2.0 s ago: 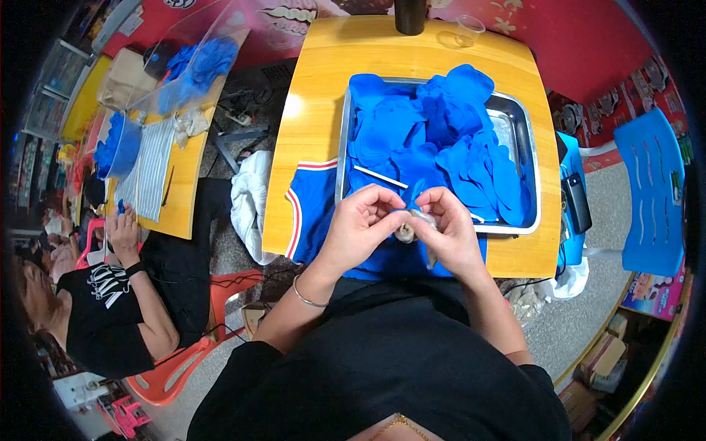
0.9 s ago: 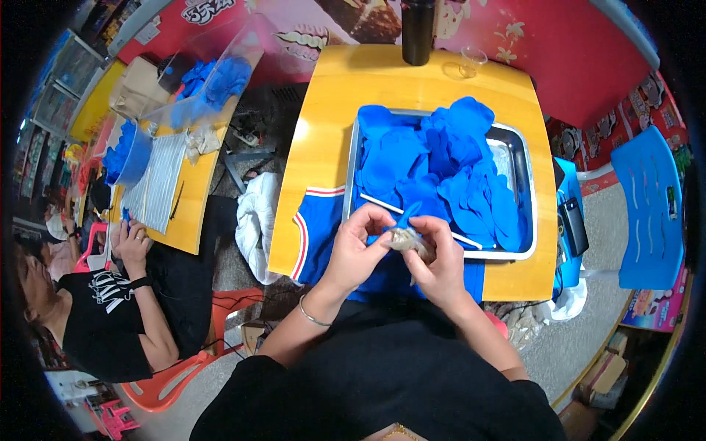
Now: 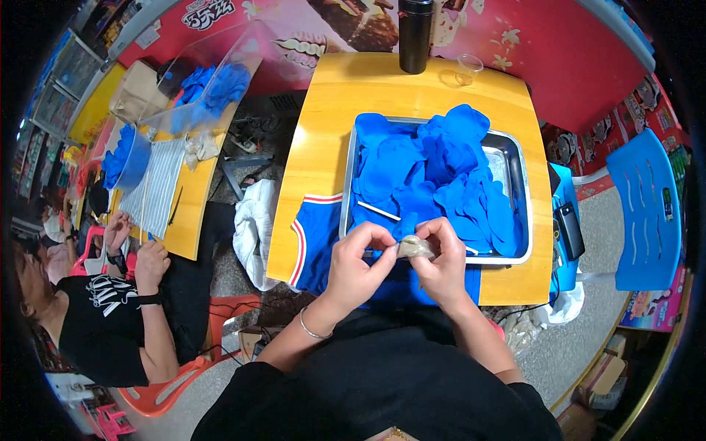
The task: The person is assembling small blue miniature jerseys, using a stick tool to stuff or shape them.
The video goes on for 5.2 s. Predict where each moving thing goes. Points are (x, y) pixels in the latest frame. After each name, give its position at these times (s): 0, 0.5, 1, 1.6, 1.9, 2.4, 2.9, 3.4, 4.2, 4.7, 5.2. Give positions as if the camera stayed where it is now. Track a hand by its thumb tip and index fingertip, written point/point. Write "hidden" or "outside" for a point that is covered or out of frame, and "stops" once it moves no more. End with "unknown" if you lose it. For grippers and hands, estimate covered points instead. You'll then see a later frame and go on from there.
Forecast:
small blue fabric piece: (404, 230) (397, 248) (404, 245) (403, 238) (408, 239) (407, 245) (406, 247) (407, 241) (411, 255) (412, 252) (391, 248)
small clear bag of beige filler: (415, 248) (418, 245) (420, 247) (417, 252) (422, 251) (418, 253) (425, 255) (425, 253) (436, 261) (425, 263) (412, 266)
left hand: (396, 244)/(391, 240) (404, 249)/(399, 238) (406, 255)/(407, 231) (402, 252)/(404, 224) (407, 255)/(410, 225) (405, 257)/(406, 234) (403, 259)/(409, 229) (400, 260)/(406, 226) (410, 255)/(410, 227) (412, 250)/(411, 232) (401, 246)/(400, 226)
right hand: (412, 247)/(422, 235) (415, 245)/(429, 240) (418, 247)/(426, 234) (412, 252)/(420, 227) (416, 248)/(425, 235) (417, 250)/(429, 241) (416, 246)/(423, 240) (411, 252)/(421, 245) (419, 254)/(428, 238) (423, 254)/(435, 242) (405, 268)/(418, 243)

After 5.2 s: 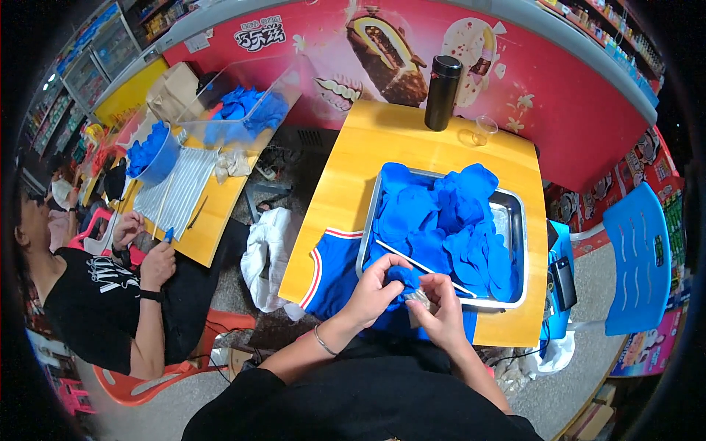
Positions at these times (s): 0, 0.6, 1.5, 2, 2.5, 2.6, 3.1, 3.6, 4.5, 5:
small blue fabric piece: (402, 282) (417, 293) (412, 293) (418, 297) (409, 288) (407, 288) (409, 302) (408, 303) (398, 314) (397, 311)
small clear bag of beige filler: (418, 300) hidden hidden hidden (431, 313) (438, 302) (434, 285) (435, 294) (425, 313) (423, 320)
left hand: (411, 281)/(412, 264) (420, 285)/(423, 277) (412, 284)/(410, 276) (421, 294)/(416, 288) (408, 275)/(414, 279) (412, 271)/(417, 277) (422, 288)/(427, 295) (422, 313)/(420, 291) (406, 315)/(407, 307) (403, 311)/(403, 306)
right hand: (412, 301)/(426, 280) (421, 292)/(427, 286) (420, 297)/(421, 292) (419, 291)/(419, 288) (440, 326)/(440, 276) (445, 327)/(443, 276) (445, 281)/(450, 271) (445, 297)/(452, 287) (433, 314)/(433, 304) (427, 323)/(426, 312)

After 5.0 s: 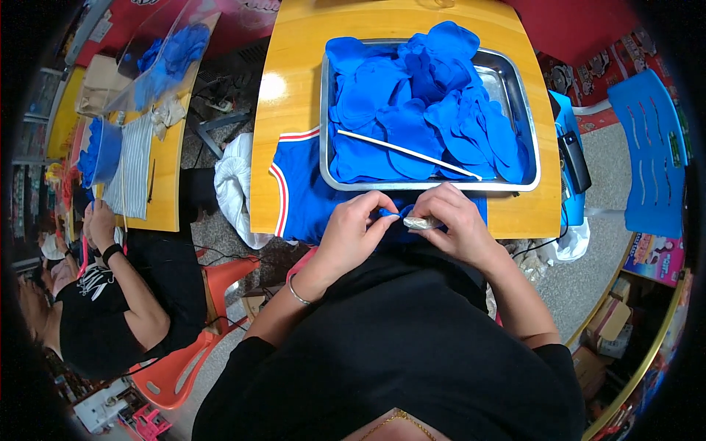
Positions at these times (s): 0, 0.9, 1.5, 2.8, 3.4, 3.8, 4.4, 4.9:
small blue fabric piece: (387, 216) (384, 220) (384, 215) (387, 221) (403, 223) (395, 222) (388, 233) (397, 228)
small clear bag of beige filler: (421, 223) (414, 223) (413, 222) (402, 222) (427, 222) (417, 225) (405, 232) (413, 237)
right hand: (427, 225)/(422, 212) (422, 226)/(420, 210) (424, 225)/(421, 208) (417, 223)/(418, 216) (436, 230)/(434, 212) (421, 227)/(420, 217) (419, 237)/(408, 225) (426, 235)/(418, 224)

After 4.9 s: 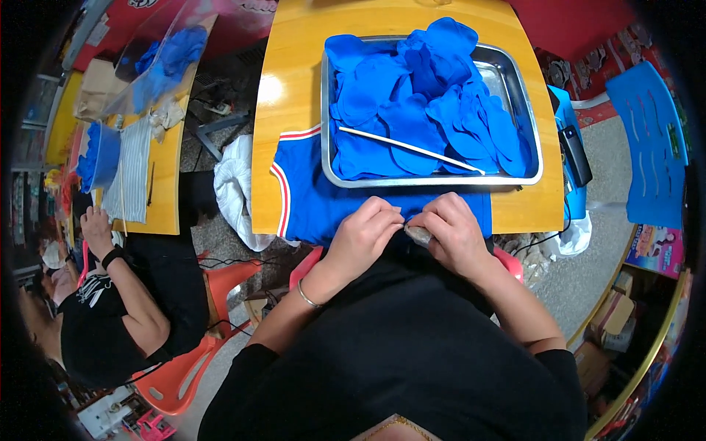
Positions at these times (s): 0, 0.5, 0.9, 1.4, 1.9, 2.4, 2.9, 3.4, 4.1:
small clear bag of beige filler: (418, 234) (423, 233) (417, 231) (422, 225) (417, 226) (416, 221) (422, 223) stops
right hand: (431, 232)/(423, 220) (431, 231)/(426, 221) (427, 241)/(419, 220) (432, 232)/(424, 214) (431, 235)/(422, 216) (430, 223)/(427, 215) (430, 220)/(432, 212) stops

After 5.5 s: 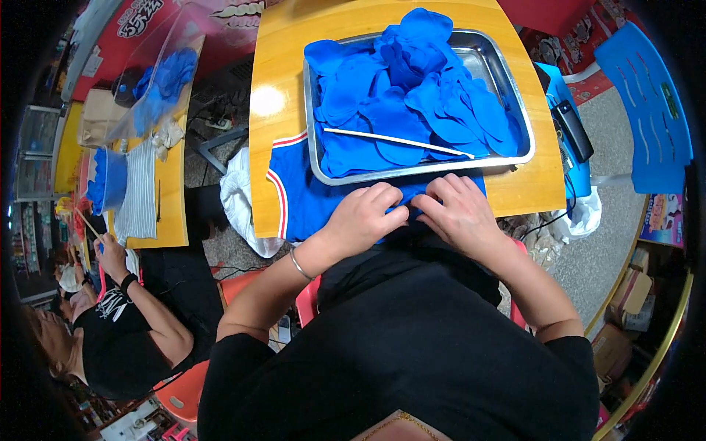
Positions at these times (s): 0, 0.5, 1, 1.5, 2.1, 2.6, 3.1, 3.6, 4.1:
small blue fabric piece: (409, 213) (399, 218) (405, 214) (394, 206) (389, 219) (393, 222) (387, 194) (419, 213) (406, 232)
left hand: (404, 223)/(399, 213) (397, 223)/(401, 198) (406, 221)/(404, 200) (386, 204)/(386, 185) (382, 207)/(395, 194) (390, 197)/(397, 190) (372, 169)/(385, 164) (423, 182)/(438, 198) (423, 206)/(427, 243)
right hand: (430, 215)/(429, 206) (429, 215)/(428, 210) (421, 229)/(427, 212) (415, 224)/(420, 204) (404, 226)/(404, 209) (399, 240)/(412, 224) (394, 194)/(408, 186) (411, 140)/(398, 171) (382, 183)/(382, 187)

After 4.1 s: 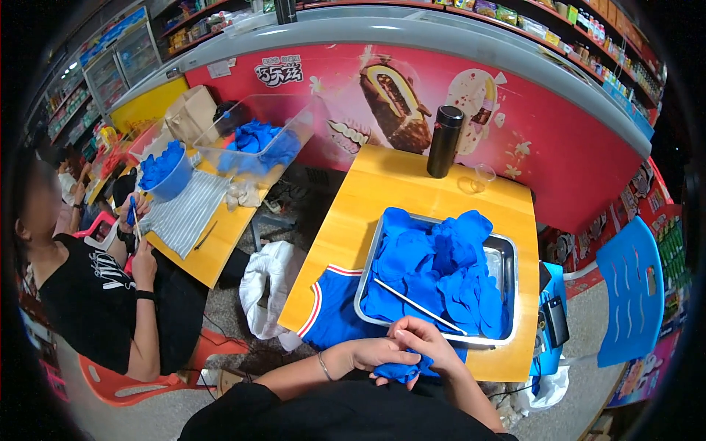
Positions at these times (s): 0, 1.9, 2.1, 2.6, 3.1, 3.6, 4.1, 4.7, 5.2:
small blue fabric piece: (404, 367) (384, 359) (383, 341) (384, 308) (405, 325) (499, 320) (550, 305) (568, 306) (526, 323)
left hand: (423, 354)/(414, 378) (397, 351)/(411, 351) (396, 330)/(402, 330) (387, 303)/(396, 292) (397, 321)/(398, 306) (354, 294)/(345, 276) (292, 439)/outside (172, 434)/(193, 434) (379, 349)/(386, 344)
right hand: (401, 331)/(399, 333) (395, 332)/(395, 317) (436, 309)/(459, 275) (403, 332)/(412, 305) (411, 331)/(420, 322) (502, 313)/(506, 313) (552, 297)/(554, 287) (579, 308)/(589, 302) (543, 321)/(549, 319)

